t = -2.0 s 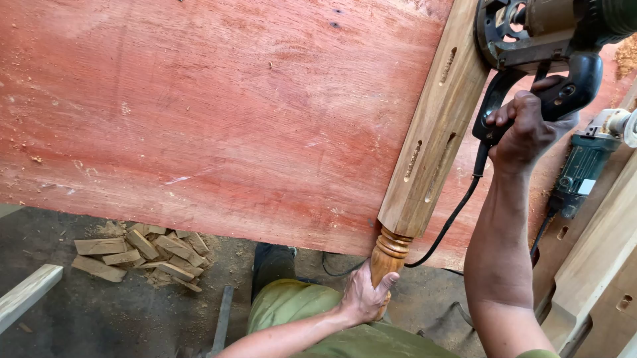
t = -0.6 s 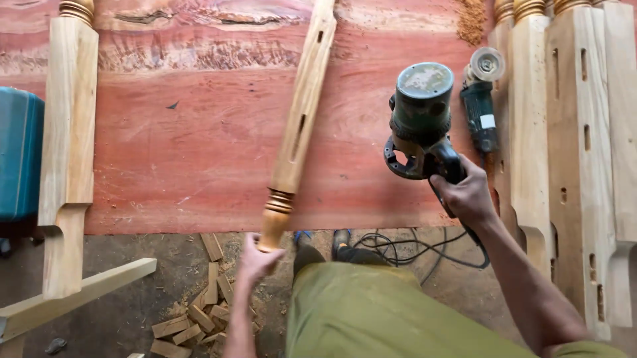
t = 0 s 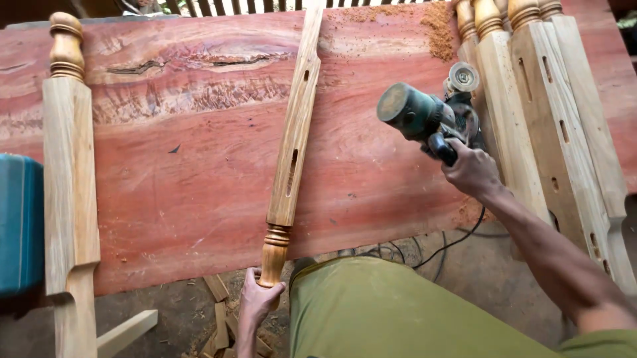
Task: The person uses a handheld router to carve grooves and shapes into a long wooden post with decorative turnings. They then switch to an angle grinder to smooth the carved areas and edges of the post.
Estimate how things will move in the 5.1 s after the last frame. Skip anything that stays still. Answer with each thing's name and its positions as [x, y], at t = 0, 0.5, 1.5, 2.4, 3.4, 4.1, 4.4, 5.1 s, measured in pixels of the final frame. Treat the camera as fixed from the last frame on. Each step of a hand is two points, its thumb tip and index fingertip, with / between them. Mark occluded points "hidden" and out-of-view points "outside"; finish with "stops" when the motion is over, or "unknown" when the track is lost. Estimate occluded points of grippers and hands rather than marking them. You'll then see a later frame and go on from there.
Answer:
green handheld router: [430, 121] [415, 143] [413, 161] stops
turned wooden post with mortise slots: [300, 117] [281, 93] [320, 107] [305, 120] [301, 134] [308, 130] [297, 139] [120, 142]
left hand: [283, 285]/[264, 276] [256, 275]/[247, 277] [264, 274]/[240, 271] [276, 208]/[250, 181] [278, 216]/[268, 200] [265, 217]/[253, 189] [252, 221]/[235, 191] [257, 266]/[215, 248]
right hand: [447, 166]/[445, 141] [433, 175]/[419, 166] [402, 209]/[415, 196] [389, 233]/[401, 213] [279, 217]/[275, 188] [349, 128]/[321, 94] [329, 123]/[309, 106] [176, 189]/[195, 176]

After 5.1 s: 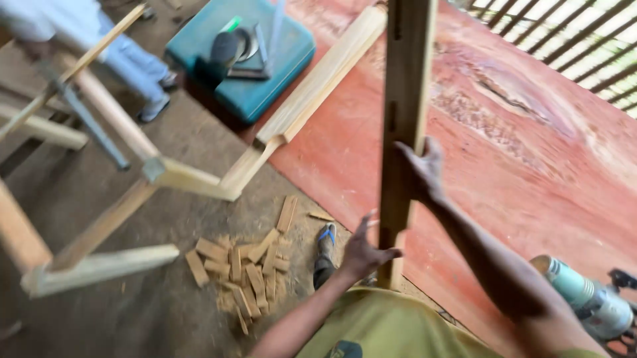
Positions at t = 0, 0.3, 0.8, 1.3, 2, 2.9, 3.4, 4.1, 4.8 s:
turned wooden post with mortise slots: [408, 89] [364, 114] [351, 104] [344, 99] [336, 93] [340, 91] [345, 82] stops
left hand: [403, 256]/[374, 210] [289, 234]/[280, 214] [281, 200]/[275, 191] [269, 203]/[259, 175] [217, 188]/[226, 197] [228, 172]/[235, 182] [331, 273]/[307, 280] outside outside
right hand: [392, 148]/[410, 150] [336, 146]/[337, 156] [323, 116]/[326, 134] [305, 105]/[337, 121] [347, 114]/[351, 110] [372, 225]/[370, 216] outside outside outside

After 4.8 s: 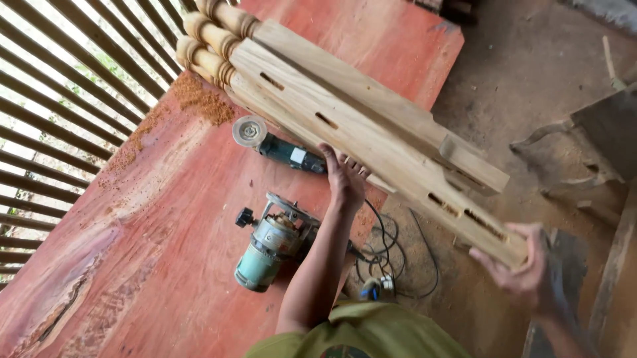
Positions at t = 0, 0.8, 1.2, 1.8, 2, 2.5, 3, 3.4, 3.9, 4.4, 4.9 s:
green handheld router: [274, 242] [274, 242] [274, 242] [274, 242] [274, 242] [274, 242] [274, 242] [274, 242] [275, 232] [269, 225] [186, 252]
turned wooden post with paired end slots: [353, 134] [259, 197] [225, 290] [217, 298] [208, 293] [215, 296] [215, 296] [215, 296] [209, 298] [222, 294] [222, 287]
left hand: [320, 151]/[348, 144] [329, 261]/[317, 230] [283, 341]/[279, 307] outside/[239, 355] outside outside outside outside outside [89, 243]/[56, 249] [261, 324]/[203, 342]
right hand: [476, 261]/[503, 237] [431, 334]/[426, 284] outside/[412, 344] outside outside [443, 357]/[452, 354] [451, 333]/[452, 326] [386, 303]/[379, 285] [327, 266]/[313, 251] [331, 248]/[310, 240] [249, 265]/[252, 261]

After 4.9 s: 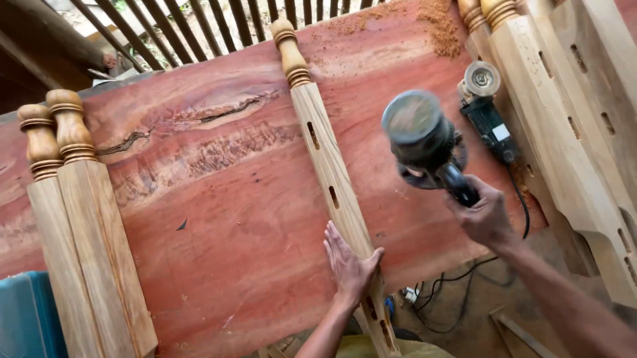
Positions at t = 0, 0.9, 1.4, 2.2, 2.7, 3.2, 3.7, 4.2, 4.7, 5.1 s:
green handheld router: [426, 144] [326, 45] [322, 42] [321, 47] [328, 68] [336, 95] [343, 125] [351, 136] [354, 139] [369, 172]
turned wooden post with paired end slots: [338, 196] [343, 185] [345, 185] [344, 186] [344, 187] [342, 186] [339, 183] [339, 178] [339, 178] [344, 195]
left hand: [384, 248]/[327, 226] [355, 225]/[326, 213] [354, 225]/[326, 213] [353, 225]/[324, 213] [353, 228]/[325, 215] [349, 230]/[327, 213] [375, 323]/[381, 319] [375, 314]/[380, 317] [374, 292]/[373, 296] [372, 301]/[382, 310]
right hand: [445, 195]/[450, 193] [332, 98]/[334, 92] [328, 95]/[330, 87] [332, 103]/[335, 104] [335, 125]/[337, 124] [344, 152]/[343, 149] [350, 182]/[352, 182] [358, 194]/[360, 193] [364, 198]/[363, 195] [377, 231]/[376, 229]

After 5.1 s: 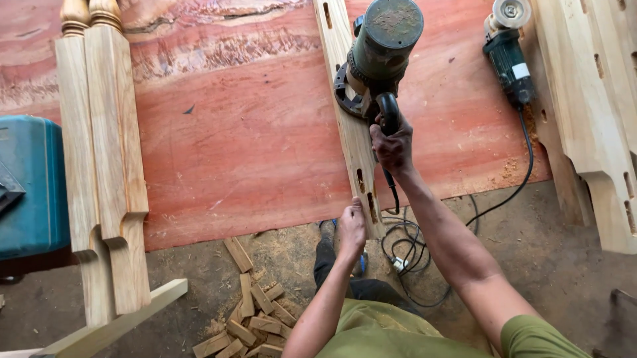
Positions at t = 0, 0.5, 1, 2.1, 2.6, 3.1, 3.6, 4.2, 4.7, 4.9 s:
green handheld router: [378, 62] [384, 89] [389, 116] [391, 157] [389, 165] [387, 176] [390, 205] [393, 226] stops
turned wooden post with paired end slots: [350, 114] [344, 87] [342, 94] [351, 128] [350, 137] [349, 151] [349, 190] [348, 212] stops
left hand: [358, 198]/[366, 218] [354, 209]/[365, 211] [344, 204]/[358, 216] [347, 208]/[363, 219] [349, 211]/[369, 218] [343, 210]/[364, 206] [321, 226]/[362, 215] [318, 230]/[363, 218] [318, 225]/[364, 212] [318, 223]/[364, 212]
right hand: [375, 127]/[375, 123] [377, 153]/[378, 148] [382, 179]/[384, 175] [375, 212]/[377, 209] [378, 217]/[380, 213] [385, 232]/[388, 227] [393, 255]/[395, 253] [397, 276]/[400, 273] [398, 282]/[401, 277] [399, 283]/[402, 280]

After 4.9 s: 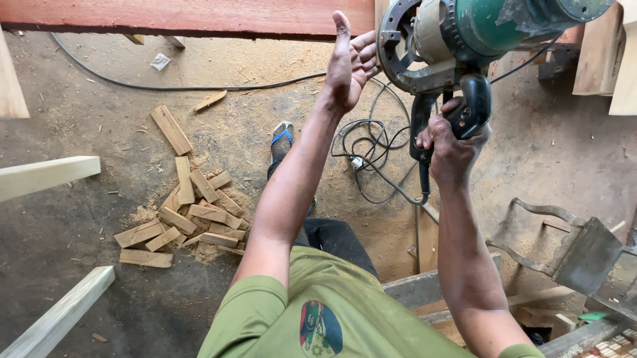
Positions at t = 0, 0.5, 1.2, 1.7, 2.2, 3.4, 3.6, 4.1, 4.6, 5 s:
green handheld router: [460, 30] [465, 39] [465, 39] [463, 30] [464, 22] [462, 2] outside outside outside outside
turned wooden post with paired end slots: [380, 10] [384, 9] [383, 9] [382, 4] outside outside outside outside outside outside
left hand: [334, 18]/[389, 32] [335, 14]/[383, 27] [341, 18]/[383, 29] [340, 20]/[380, 31] [341, 23]/[381, 33] stops
right hand: [434, 117]/[442, 110] [434, 126]/[442, 119] [436, 127]/[444, 124] [437, 118]/[444, 113] [438, 113]/[444, 107] [438, 95]/[446, 88] [438, 90]/[446, 82] [438, 69]/[446, 60] [438, 55]/[447, 43] [435, 38]/[443, 27]

